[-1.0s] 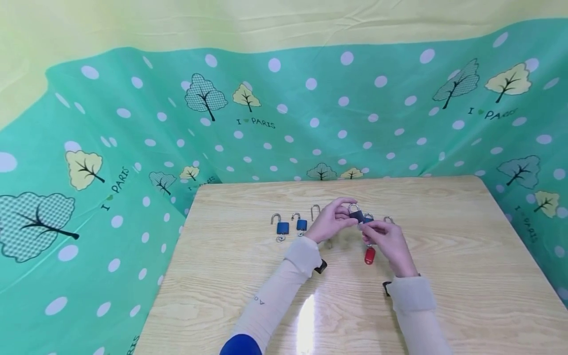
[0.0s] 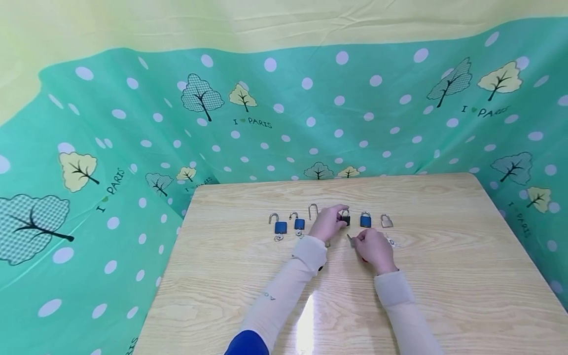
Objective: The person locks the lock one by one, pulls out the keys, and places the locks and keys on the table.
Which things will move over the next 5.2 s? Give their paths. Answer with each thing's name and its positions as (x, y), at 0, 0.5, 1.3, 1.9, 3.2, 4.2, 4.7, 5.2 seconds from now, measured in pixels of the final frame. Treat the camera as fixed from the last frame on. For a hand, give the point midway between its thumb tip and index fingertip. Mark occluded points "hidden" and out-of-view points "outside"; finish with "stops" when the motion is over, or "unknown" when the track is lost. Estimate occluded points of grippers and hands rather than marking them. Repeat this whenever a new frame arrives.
red padlock: (313, 213) (313, 213) (313, 213) (313, 213) (302, 216) (304, 230) (301, 229) (302, 225)
keys on large ring: (328, 244) (328, 244) (328, 244) (328, 244) (323, 242) (318, 240) stops
left hand: (346, 216) (347, 218) (348, 220) (328, 207) (323, 221) (314, 197) (319, 194) (322, 198)
right hand: (354, 244) (354, 245) (351, 248) (347, 234) (322, 230) (321, 225) stops

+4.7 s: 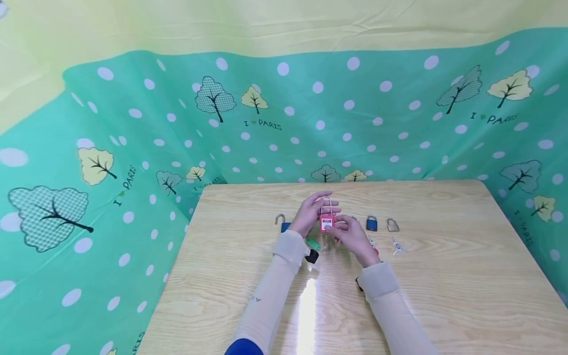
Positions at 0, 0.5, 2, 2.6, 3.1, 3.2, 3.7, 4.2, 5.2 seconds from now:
red padlock: (327, 222) (328, 221) (334, 217) (328, 207) (333, 221) (334, 221) (336, 225) (336, 223) (335, 219)
keys on large ring: (325, 240) (328, 238) (337, 231) (340, 236) (339, 241) (338, 241) (338, 243) (339, 246) hidden
left hand: (327, 196) (330, 200) (330, 203) (318, 196) (329, 210) (330, 210) (330, 214) (331, 215) (305, 220)
right hand: (327, 224) (328, 223) (334, 232) (339, 241) (340, 248) (340, 249) (340, 248) (339, 246) (313, 234)

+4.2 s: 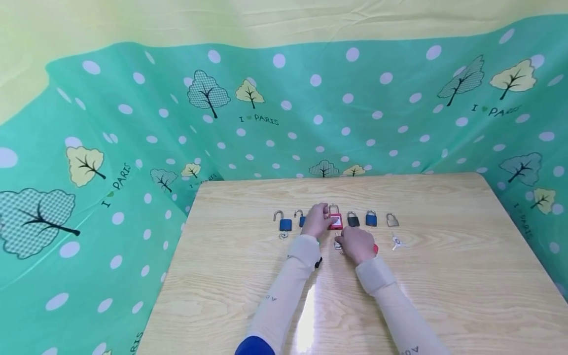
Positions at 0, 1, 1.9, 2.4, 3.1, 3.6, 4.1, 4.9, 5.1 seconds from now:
small blue padlock: (302, 220) (304, 222) (305, 219) (309, 214) stops
key with green tag: (314, 242) (314, 242) (309, 241) (312, 232) (311, 232) (309, 230) stops
left hand: (329, 212) (303, 217) (306, 215) (306, 206) (305, 202) stops
right hand: (338, 244) (312, 231) (307, 229) (307, 222) (306, 221) (308, 220) stops

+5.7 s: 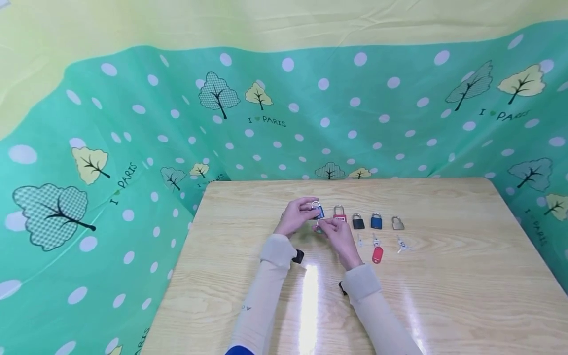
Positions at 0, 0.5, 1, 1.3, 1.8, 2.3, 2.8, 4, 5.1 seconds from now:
key with green tag: (318, 227) (322, 236) (323, 236) (323, 240) (322, 245) (323, 250) (323, 250) hidden (328, 248)
left hand: (318, 206) (318, 206) (318, 205) (309, 199) (315, 207) (317, 214) (315, 215) (287, 217) (286, 214)
right hand: (316, 222) (319, 225) (324, 227) (321, 232) (320, 237) (321, 243) (322, 242) (295, 232) (291, 227)

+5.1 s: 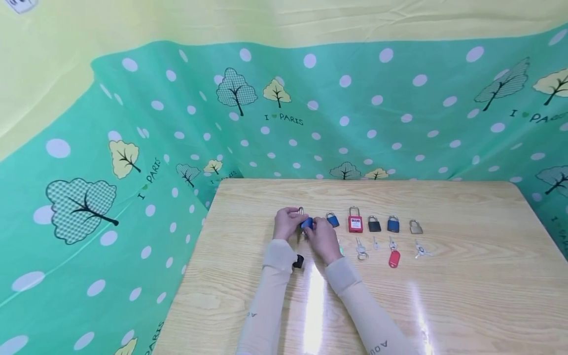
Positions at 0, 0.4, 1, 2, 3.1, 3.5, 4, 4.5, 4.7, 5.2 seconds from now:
large blue padlock: (306, 223) (307, 221) (309, 220) (312, 226) (318, 220) (320, 215) (314, 214) (309, 213) (310, 218) (314, 227)
silver keys on small ring: hidden (306, 233) (308, 232) (312, 238) (318, 234) (316, 231) (313, 227) (312, 235) (313, 239) (317, 244)
left hand: (299, 214) (300, 212) (304, 206) (307, 207) (315, 210) (312, 205) (308, 205) (303, 202) (306, 207) (311, 217)
right hand: (305, 228) (305, 223) (307, 221) (307, 228) (313, 222) (313, 221) (312, 229) (312, 237) (312, 240) (317, 250)

